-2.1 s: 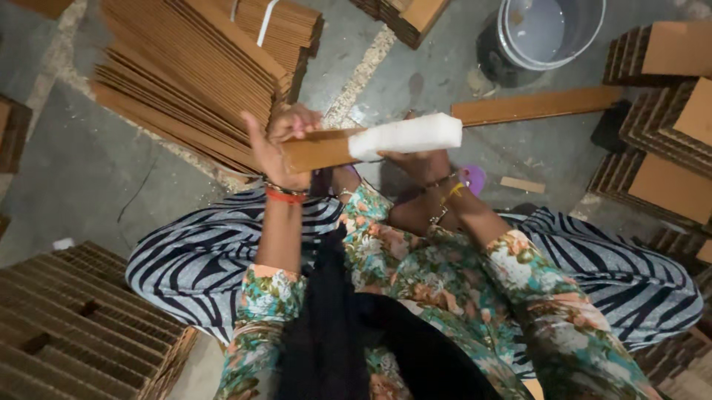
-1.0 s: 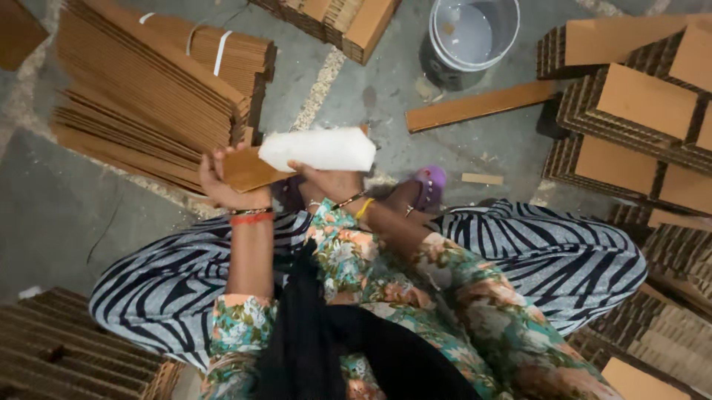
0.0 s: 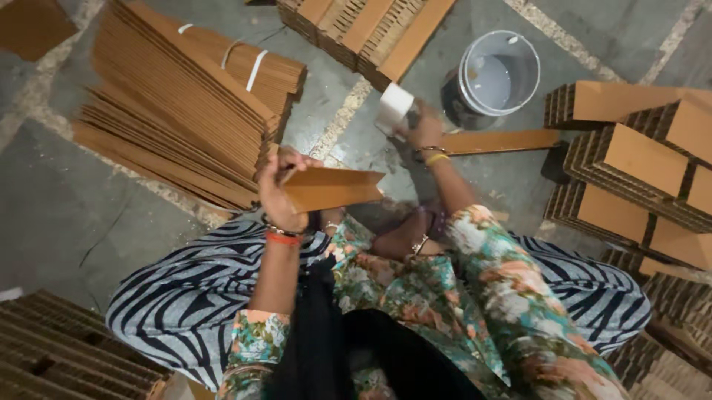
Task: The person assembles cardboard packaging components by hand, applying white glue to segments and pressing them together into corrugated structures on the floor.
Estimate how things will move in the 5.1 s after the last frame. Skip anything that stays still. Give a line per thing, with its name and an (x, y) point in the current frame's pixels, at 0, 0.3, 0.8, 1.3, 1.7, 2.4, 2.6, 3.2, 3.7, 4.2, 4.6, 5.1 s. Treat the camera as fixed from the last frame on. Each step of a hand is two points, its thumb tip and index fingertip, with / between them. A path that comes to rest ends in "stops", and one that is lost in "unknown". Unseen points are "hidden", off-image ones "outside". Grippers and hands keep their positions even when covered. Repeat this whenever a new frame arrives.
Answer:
brown cardboard angle strip: (332, 189) (367, 196) (440, 142) (421, 109) (420, 121) (412, 134) (409, 137) (400, 152) (398, 142) (376, 150) (400, 162) (377, 93)
left hand: (268, 157)/(291, 164) (327, 163)/(348, 169) (366, 195)/(369, 153) (384, 177)/(380, 161) (375, 179)/(380, 162) (374, 182)/(377, 163) (375, 178)/(377, 168) (379, 183)/(376, 175) (380, 189)/(376, 164) (371, 180)/(361, 168) (386, 188)/(387, 172) (372, 177)/(366, 154)
right hand: (395, 128)/(414, 100) (379, 214)/(378, 155) (376, 196)/(380, 149) (385, 187)/(380, 161) (380, 184)/(382, 167) (379, 185)/(379, 166) (375, 178)/(383, 173) (379, 186)/(380, 176) (384, 181)/(380, 163) (367, 185)/(370, 165) (382, 186)/(390, 173) (380, 189)/(387, 162)

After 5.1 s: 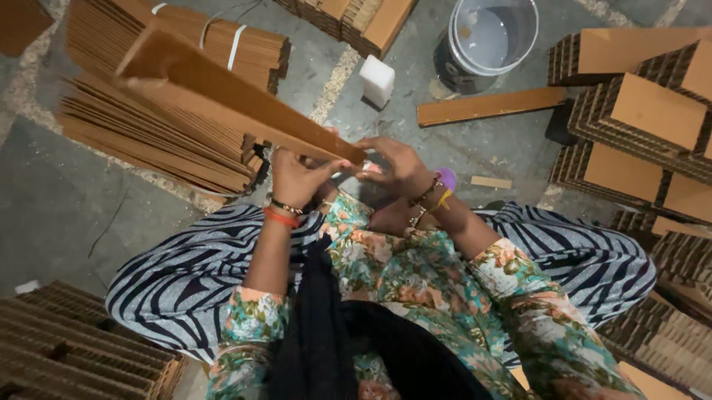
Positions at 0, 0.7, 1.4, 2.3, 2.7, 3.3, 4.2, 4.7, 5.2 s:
brown cardboard angle strip: (256, 111) (376, 168) (462, 142) stops
brown cardboard angle strip: (492, 106) (492, 106) (493, 91) (351, 186) (353, 169) (347, 149) (338, 147) (337, 157) (321, 142)
left hand: (344, 162)/(335, 137) (374, 197)/(369, 173) (365, 205)/(364, 182) (367, 207)/(356, 146) (365, 193)/(355, 144) (360, 172)/(349, 130) (354, 153)/(346, 139) (355, 171)/(345, 154) (349, 171)/(343, 154)
right hand: (356, 173)/(359, 143) (445, 142)/(444, 121) (442, 107)/(436, 93) (370, 194)/(365, 145) (357, 187)/(359, 143) (355, 171)/(361, 132) (354, 153)/(360, 140) (355, 171)/(359, 141) (353, 175)/(352, 138)

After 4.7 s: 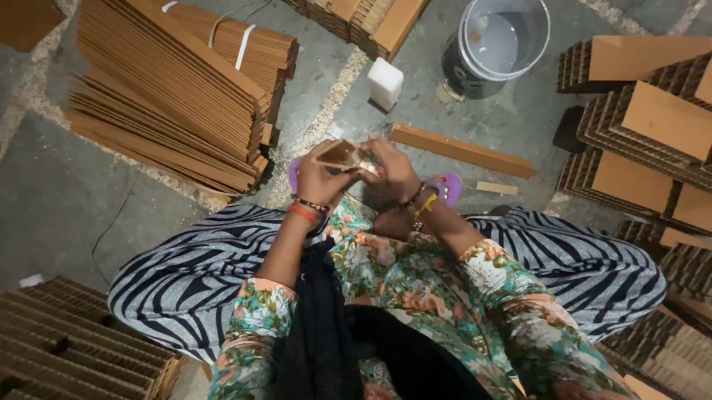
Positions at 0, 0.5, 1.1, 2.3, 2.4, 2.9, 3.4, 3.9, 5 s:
brown cardboard angle strip: (343, 157) (328, 140) (339, 124) (327, 110) (323, 88) (226, 70) (210, 86) (388, 119) (367, 149)
left hand: (359, 171)/(351, 154) (354, 171)/(348, 155) (365, 162)/(354, 148) (371, 166)/(365, 153) (373, 163)/(367, 153) (360, 169)/(353, 142) (360, 154)/(358, 143) (362, 163)/(353, 142) (353, 162)/(350, 132)
right hand: (359, 172)/(365, 144) (358, 176)/(357, 140) (362, 171)/(368, 142) (371, 169)/(375, 155) (368, 170)/(375, 160) (363, 179)/(368, 156) (367, 159)/(370, 145) (364, 169)/(363, 124) (364, 174)/(354, 122)

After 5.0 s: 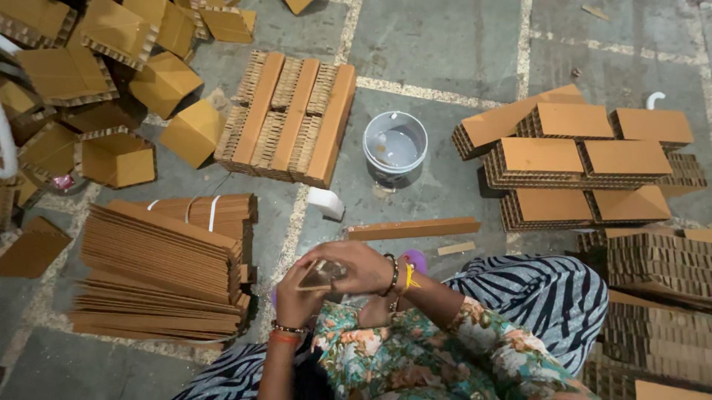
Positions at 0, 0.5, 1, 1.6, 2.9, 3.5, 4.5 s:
brown cardboard angle strip: (413, 229) (413, 229) (413, 229) (422, 235) (382, 238) stops
brown cardboard angle strip: (319, 274) (308, 274) (311, 269) (304, 267) (318, 267) (323, 268) (206, 281)
honeycomb cardboard block stack: (578, 162) (578, 162) (578, 162) (578, 162) (584, 167) (583, 174) (369, 237)
left hand: (326, 286)/(316, 262) (320, 274)/(317, 260) (326, 280)/(326, 268) (324, 272)/(312, 264) (335, 277)/(327, 270) (339, 278)/(316, 261) (226, 270)/(199, 278)
right hand: (320, 295)/(301, 258) (315, 281)/(309, 267) (311, 283)/(306, 263) (392, 255)/(394, 255) (512, 170)/(506, 150) (498, 184)/(492, 167) (424, 212)/(424, 167)

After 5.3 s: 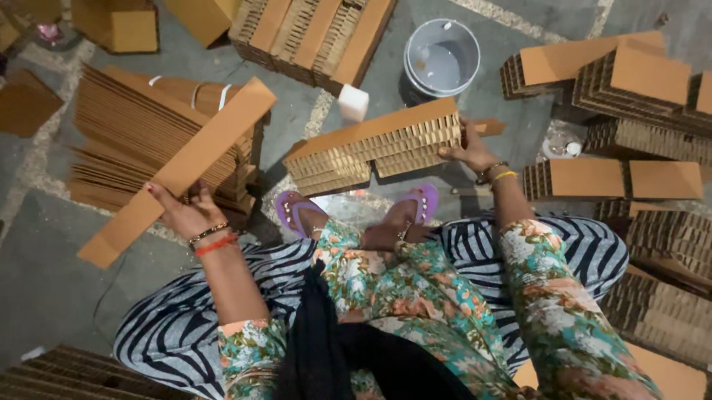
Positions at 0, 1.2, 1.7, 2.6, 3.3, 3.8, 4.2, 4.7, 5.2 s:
brown cardboard angle strip: (180, 172) (186, 180) (243, 193) (324, 173) (321, 161) (326, 152) (341, 152) (322, 139) (324, 107)
honeycomb cardboard block stack: (374, 147) (360, 173) (343, 183) (343, 183) (343, 183) (344, 170) (352, 176) (342, 184) (342, 184)
left hand: (149, 189)/(152, 181) (175, 186)/(174, 178) (285, 199)/(283, 197) (334, 217)/(326, 160) (331, 212)/(321, 168) (259, 170)/(255, 160) (267, 172)/(271, 162) (297, 172)/(279, 152) (299, 160)/(296, 156)
right hand: (442, 155)/(451, 123) (386, 190)/(379, 149) (356, 210)/(358, 167) (369, 204)/(353, 187) (366, 200)/(360, 163) (422, 136)/(423, 134) (430, 137)/(425, 137) (393, 156)/(409, 132) (361, 164)/(374, 145)

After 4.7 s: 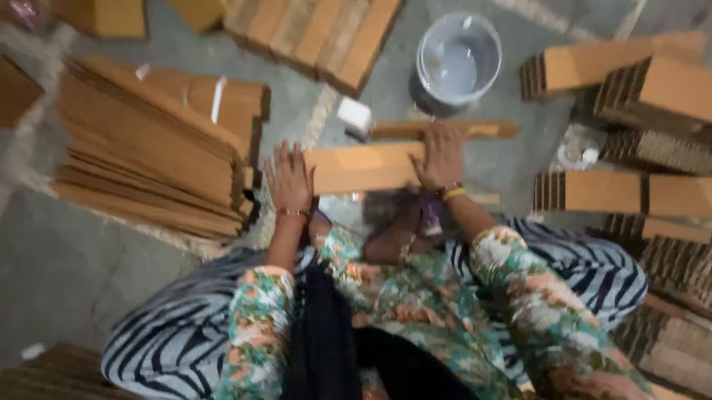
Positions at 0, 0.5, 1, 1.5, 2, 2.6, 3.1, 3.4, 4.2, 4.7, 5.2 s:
brown cardboard angle strip: (428, 130) (428, 130) (428, 130) (428, 130) (428, 130) (428, 130) (428, 130) (441, 152) (387, 225) (298, 198) (340, 213)
brown cardboard angle strip: (362, 161) (363, 123) (358, 181) (361, 134) (375, 156) (377, 135) (373, 182) (321, 236) stops
left hand: (313, 166)/(296, 145) (316, 155)/(313, 150) (323, 167)/(316, 165) (346, 167)/(343, 158) (351, 166)/(346, 154) (313, 166)/(306, 159) (318, 169)/(314, 156) (318, 207)/(316, 205) (412, 225)/(384, 180) (335, 213)/(326, 173) (288, 216)/(284, 213)
right hand: (412, 156)/(430, 132) (378, 161)/(393, 143) (381, 174)/(391, 163) (358, 169)/(366, 156) (363, 175)/(369, 156) (402, 171)/(415, 163) (399, 145)/(402, 140) (388, 144)/(388, 133) (380, 236)/(409, 190) (381, 222)/(366, 201) (390, 192)/(397, 156)

